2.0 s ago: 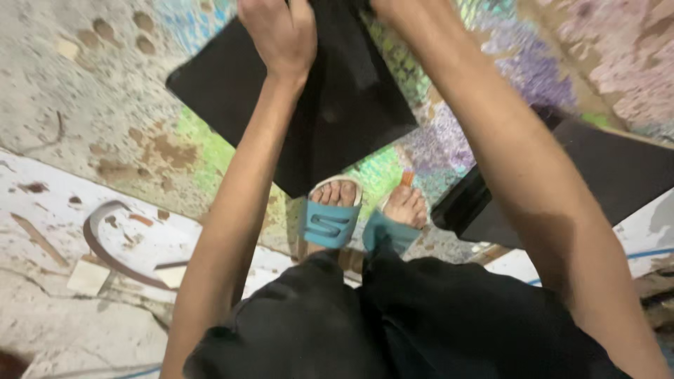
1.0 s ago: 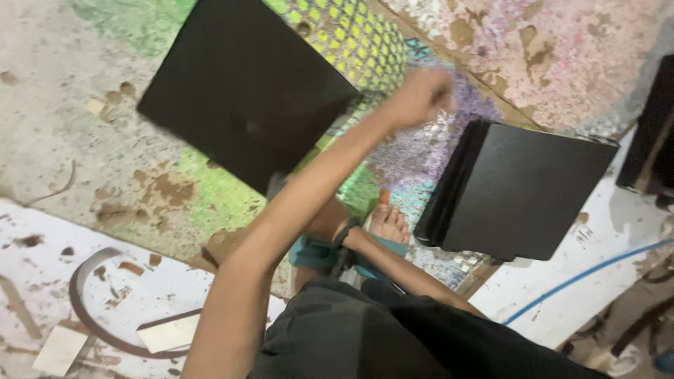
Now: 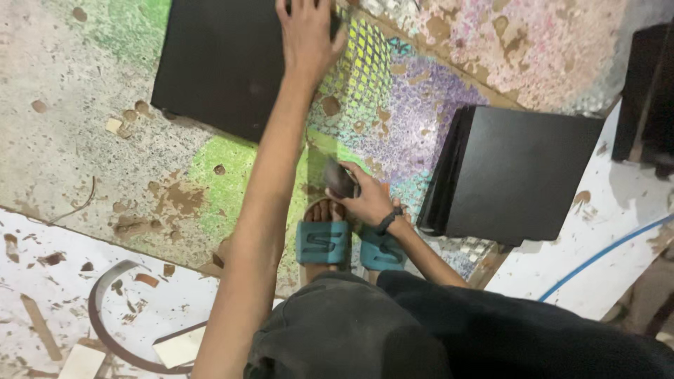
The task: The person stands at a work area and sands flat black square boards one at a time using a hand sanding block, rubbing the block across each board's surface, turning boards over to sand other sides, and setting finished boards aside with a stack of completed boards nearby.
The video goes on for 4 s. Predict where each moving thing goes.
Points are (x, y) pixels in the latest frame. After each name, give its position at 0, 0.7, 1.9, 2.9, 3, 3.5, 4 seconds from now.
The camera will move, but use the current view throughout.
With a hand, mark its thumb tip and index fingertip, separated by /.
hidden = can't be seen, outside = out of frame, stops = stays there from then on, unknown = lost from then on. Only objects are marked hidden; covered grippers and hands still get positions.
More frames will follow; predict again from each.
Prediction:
black square board: (242, 61) (203, 150) (240, 150) (241, 146) (242, 147) (243, 154) (242, 144)
metal scraper with black handle: (339, 177) (385, 152) hidden (356, 192) (346, 198) (340, 199) (366, 173)
left hand: (348, 32)/(334, 2) (277, 153)/(286, 135) (370, 177)/(374, 169) (324, 158)/(335, 155) (326, 159)/(330, 153) (324, 169)/(328, 164) (329, 164)/(329, 149)
right hand: (329, 196)/(338, 163) (364, 158)/(384, 135) (275, 253)/(271, 224) (375, 168)/(345, 186) (362, 175)/(337, 196) (353, 174)/(330, 199) (389, 148)/(362, 169)

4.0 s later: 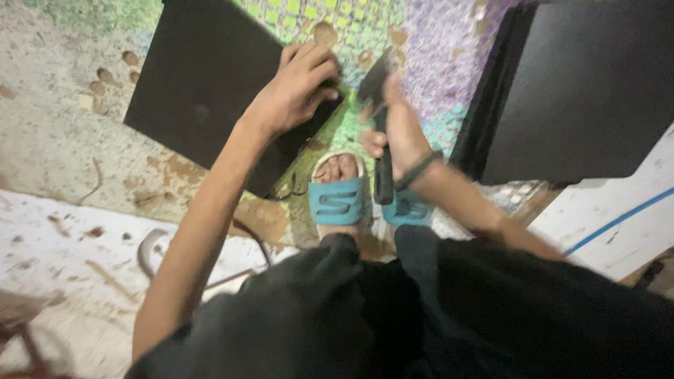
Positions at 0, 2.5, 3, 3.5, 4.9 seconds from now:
black square board: (226, 93) hidden hidden (237, 84) (251, 70)
metal scraper with black handle: (378, 111) (338, 84) (362, 65) (385, 48) (391, 109)
right hand: (407, 73)/(373, 105) (322, 86)/(328, 48) unknown

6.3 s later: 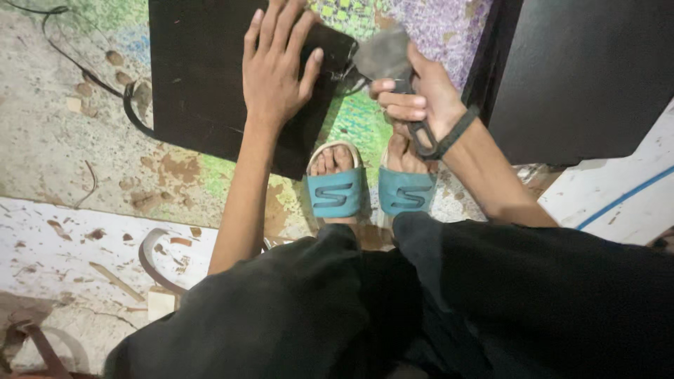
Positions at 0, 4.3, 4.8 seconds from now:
metal scraper with black handle: (392, 69) (343, 28) outside
right hand: (410, 40)/(393, 81) (331, 52)/(356, 6) outside

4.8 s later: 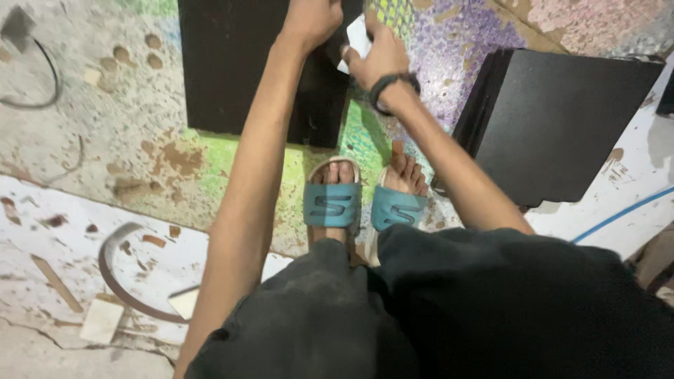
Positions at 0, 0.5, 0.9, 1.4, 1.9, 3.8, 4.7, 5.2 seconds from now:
black square board: hidden (265, 59) (266, 59) (275, 65) (275, 76) (283, 118) (279, 76) (281, 85)
metal scraper with black handle: (356, 42) (408, 4) (356, 5) (374, 62) (371, 92) hidden (330, 134) (362, 119)
right hand: (345, 39)/(366, 9) (379, 9)/outside (348, 29)/outside (364, 112)/(377, 24) (369, 99)/(362, 68) unknown

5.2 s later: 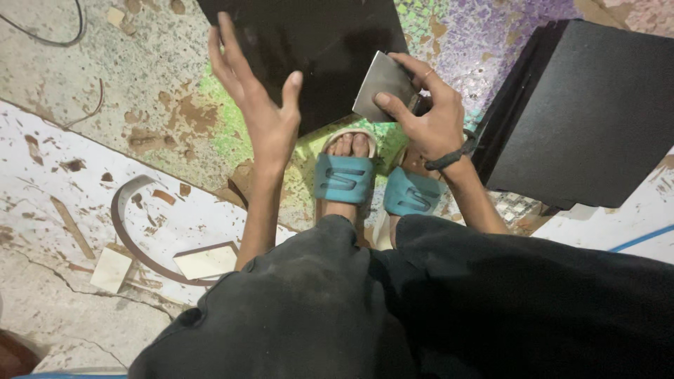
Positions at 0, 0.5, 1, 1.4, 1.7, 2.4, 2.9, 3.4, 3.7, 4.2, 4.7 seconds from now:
metal scraper with black handle: (390, 89) (397, 98) (379, 113) (375, 127) (376, 125) (390, 109) (393, 52) (365, 3) (394, 28) outside outside
left hand: (293, 66)/(274, 60) (356, 102)/(360, 105) (359, 90)/(360, 87) (351, 109)/(345, 96) (353, 103)/(344, 96) (365, 101)/(357, 107) (290, 67)/(249, 43) (286, 60)/(246, 42) (291, 59)/(250, 40) (292, 58)/(251, 41) (281, 60)/(240, 51)
right hand: (378, 101)/(395, 59) (381, 106)/(400, 67) (369, 123)/(382, 82) (363, 135)/(375, 98) (364, 132)/(377, 94) (387, 110)/(406, 71) (394, 50)/(412, 27) outside (381, 17)/outside outside outside

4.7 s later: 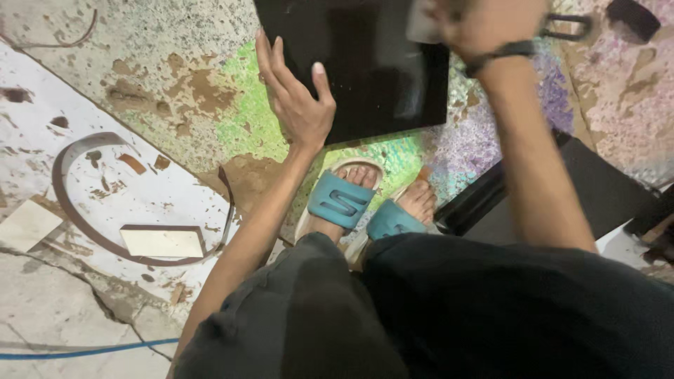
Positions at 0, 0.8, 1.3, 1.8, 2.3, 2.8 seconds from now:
black square board: (358, 55) outside (322, 55) (318, 58) (294, 66) (274, 72)
metal scraper with black handle: (428, 21) (455, 173) (441, 161) (379, 164) (380, 159) (489, 101)
left hand: (313, 64)/(274, 39) outside (397, 132)/(399, 119) (371, 44)/(378, 28) unknown
right hand: (415, 12)/(420, 3) (487, 131)/(463, 157) (480, 143)/(431, 132) (405, 151)/(369, 171) (393, 149)/(372, 167) (480, 108)/(501, 97)

